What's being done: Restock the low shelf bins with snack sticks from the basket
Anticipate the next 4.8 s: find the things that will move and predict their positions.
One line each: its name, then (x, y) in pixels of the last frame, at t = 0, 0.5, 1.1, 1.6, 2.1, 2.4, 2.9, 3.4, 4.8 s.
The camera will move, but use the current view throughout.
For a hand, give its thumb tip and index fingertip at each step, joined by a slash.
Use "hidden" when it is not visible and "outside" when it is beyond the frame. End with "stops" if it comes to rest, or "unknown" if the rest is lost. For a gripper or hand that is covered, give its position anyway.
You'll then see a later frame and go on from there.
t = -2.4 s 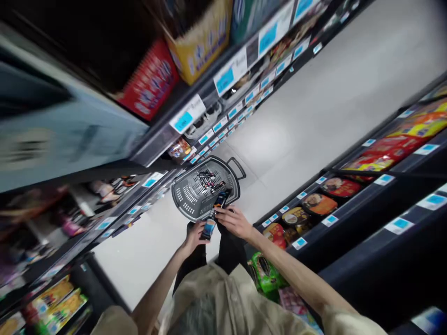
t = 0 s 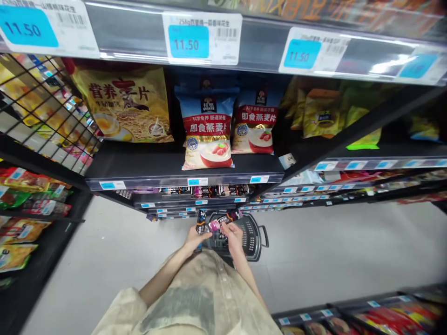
black and blue snack stick: (200, 229) (179, 231) (174, 232) (189, 222) (202, 230) (210, 235) (210, 236) (212, 229) (215, 232)
black and pink snack stick: (223, 221) (201, 197) (197, 191) hidden hidden hidden hidden hidden hidden
left hand: (213, 232)/(208, 228) (190, 230)/(187, 227) (176, 222)/(176, 223) (190, 215)/(192, 214) (180, 188)/(174, 184) (178, 185)/(174, 184) (180, 185)/(177, 181) (185, 189)/(183, 182) (213, 241)/(206, 240)
right hand: (222, 222)/(226, 229) (205, 199)/(210, 202) (200, 191)/(200, 189) (195, 213)/(196, 214) unknown

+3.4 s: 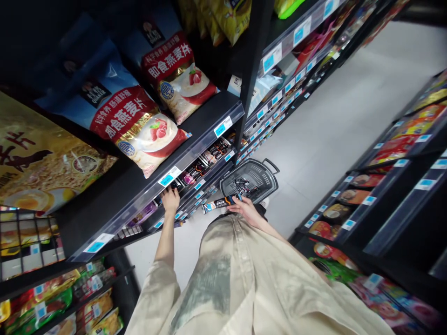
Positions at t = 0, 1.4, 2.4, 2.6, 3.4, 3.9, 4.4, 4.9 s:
black and blue snack stick: (220, 203) (222, 205) (223, 200) (224, 200) (195, 201) (168, 191) hidden hidden
left hand: (176, 190)/(171, 185) (225, 214)/(221, 216) (219, 218)/(225, 213) (219, 216)/(224, 213) (192, 210)/(194, 203) (161, 193)/(164, 192) unknown
right hand: (232, 197)/(233, 200) (221, 200)/(221, 197) (230, 199)/(220, 195) (228, 203)/(221, 195) (218, 203)/(217, 202) (233, 200)/(230, 199) (239, 201)/(237, 202) (255, 206)/(254, 205)

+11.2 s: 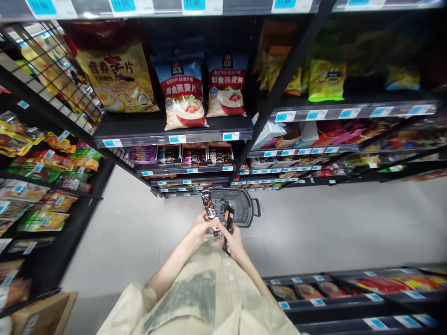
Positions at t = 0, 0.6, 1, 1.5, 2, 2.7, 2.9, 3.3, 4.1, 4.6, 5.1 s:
black and brown snack stick: (211, 212) (214, 214) (216, 217) (220, 224) (221, 224) (217, 223) (217, 226) (222, 227) (213, 218) (220, 232) (218, 225)
black and brown snack stick: (228, 228) (230, 226) (230, 225) (233, 226) (234, 231) (238, 233) (238, 231) (240, 224) (229, 222) (244, 220) (234, 224)
left hand: (222, 222)/(215, 218) (220, 210)/(218, 210) (218, 207)/(219, 212) (219, 208)/(224, 217) (226, 221)/(224, 221) (225, 221)/(221, 223) (230, 229)/(223, 226) (234, 238)/(227, 228) (226, 226)/(220, 221) (230, 240)/(226, 230) (229, 236)/(224, 229)
right hand: (218, 224)/(218, 228) (220, 220)/(220, 225) (219, 225)/(220, 226) (220, 226)/(220, 224) (223, 228)/(222, 227) (232, 228)/(229, 228) (234, 228)/(233, 227) (236, 223)/(236, 224) (240, 216)/(238, 215) (235, 217)/(235, 214) (237, 210)/(228, 212)

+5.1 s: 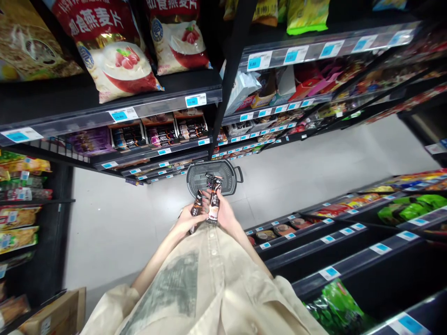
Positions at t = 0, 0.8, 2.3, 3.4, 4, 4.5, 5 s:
black and brown snack stick: (197, 207) (197, 205) (143, 160) (160, 167) (202, 179) (206, 183) (200, 180)
left hand: (210, 216)/(205, 209) (211, 212)/(205, 207) (152, 155)/(150, 158) (163, 165)/(163, 163) (198, 191)/(195, 188) (204, 195)/(199, 192) (199, 194)/(193, 193)

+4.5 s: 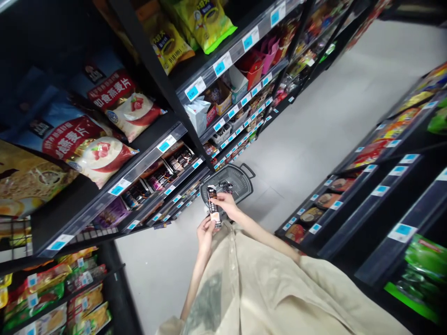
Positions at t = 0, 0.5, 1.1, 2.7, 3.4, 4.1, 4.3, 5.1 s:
black and brown snack stick: (214, 207) (207, 207) (200, 195) (186, 156) (188, 156) hidden hidden hidden
left hand: (216, 219)/(213, 216) (212, 220)/(206, 222) (195, 213)/(202, 211) (166, 198)/(170, 198) (166, 207)/(169, 208) (198, 217)/(198, 218) (223, 216)/(220, 219) (228, 199)/(229, 200)
right hand: (210, 200)/(211, 199) (215, 186)/(204, 193) (206, 180)/(191, 182) (174, 155)/(178, 149) (168, 155)/(172, 151) (208, 198)/(203, 191) (238, 206)/(237, 191) (253, 232)/(260, 228)

